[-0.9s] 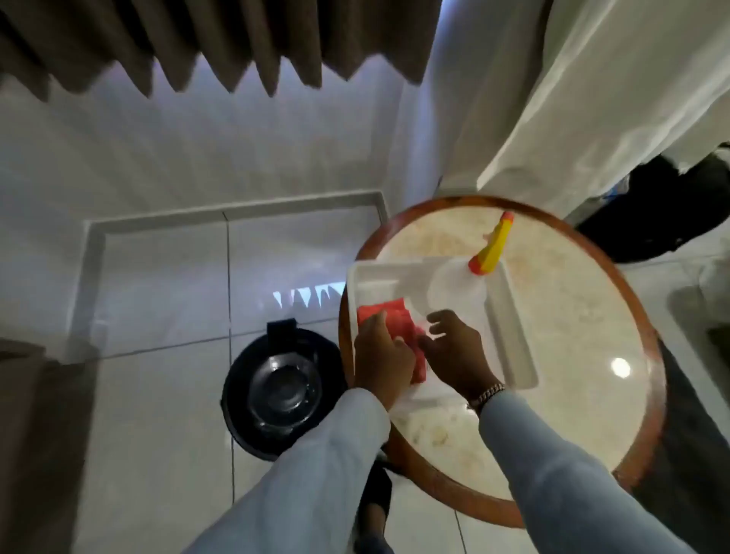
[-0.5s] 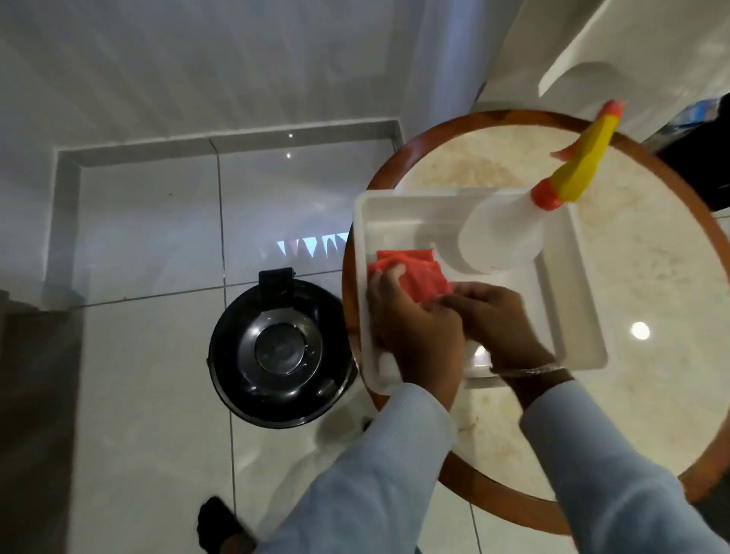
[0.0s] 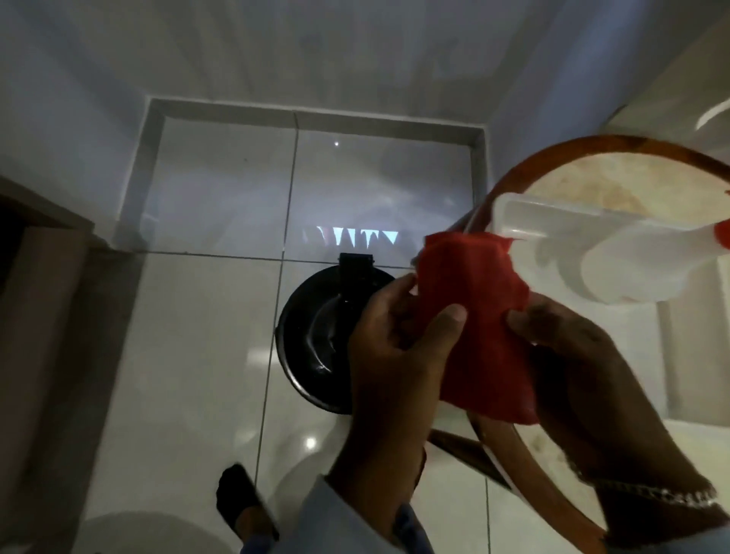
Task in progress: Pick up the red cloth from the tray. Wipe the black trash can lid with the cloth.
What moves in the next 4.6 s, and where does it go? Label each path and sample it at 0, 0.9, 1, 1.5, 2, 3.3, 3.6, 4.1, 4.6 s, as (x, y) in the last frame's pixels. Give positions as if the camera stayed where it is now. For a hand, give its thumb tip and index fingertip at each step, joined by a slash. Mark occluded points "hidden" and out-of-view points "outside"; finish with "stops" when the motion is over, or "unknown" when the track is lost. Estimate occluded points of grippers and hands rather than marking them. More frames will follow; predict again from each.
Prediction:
red cloth: (479, 326) (372, 324) (366, 322) (375, 306) (377, 329) (355, 299) (349, 334) (348, 334) (329, 337)
left hand: (469, 309)/(431, 268) (328, 311)/(323, 282) (342, 340)/(324, 277) (336, 376)/(337, 293) (337, 374)/(335, 292) (338, 374)/(333, 291) (340, 369)/(333, 295) (387, 369)/(379, 320) (351, 350)/(335, 318)
right hand: (511, 329)/(474, 310) (375, 320)/(391, 298) (360, 312)/(379, 290) (367, 305)/(378, 287) (360, 336)/(371, 315) (334, 308)/(345, 286) (327, 347)/(334, 322) (378, 314)/(384, 298) (380, 318)/(387, 297)

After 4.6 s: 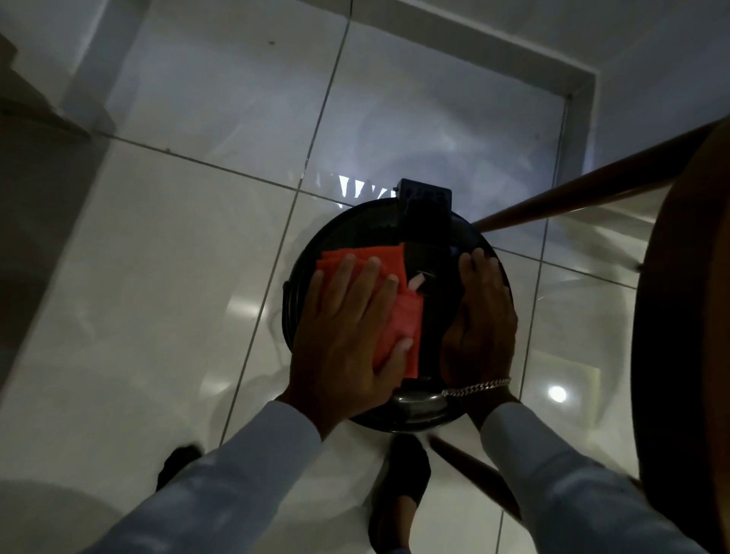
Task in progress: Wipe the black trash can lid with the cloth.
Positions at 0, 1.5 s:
red cloth: (371, 306) (414, 371)
left hand: (404, 335)/(385, 279) (409, 391)/(409, 367)
right hand: (458, 293)/(470, 262) (422, 407)/(460, 361)

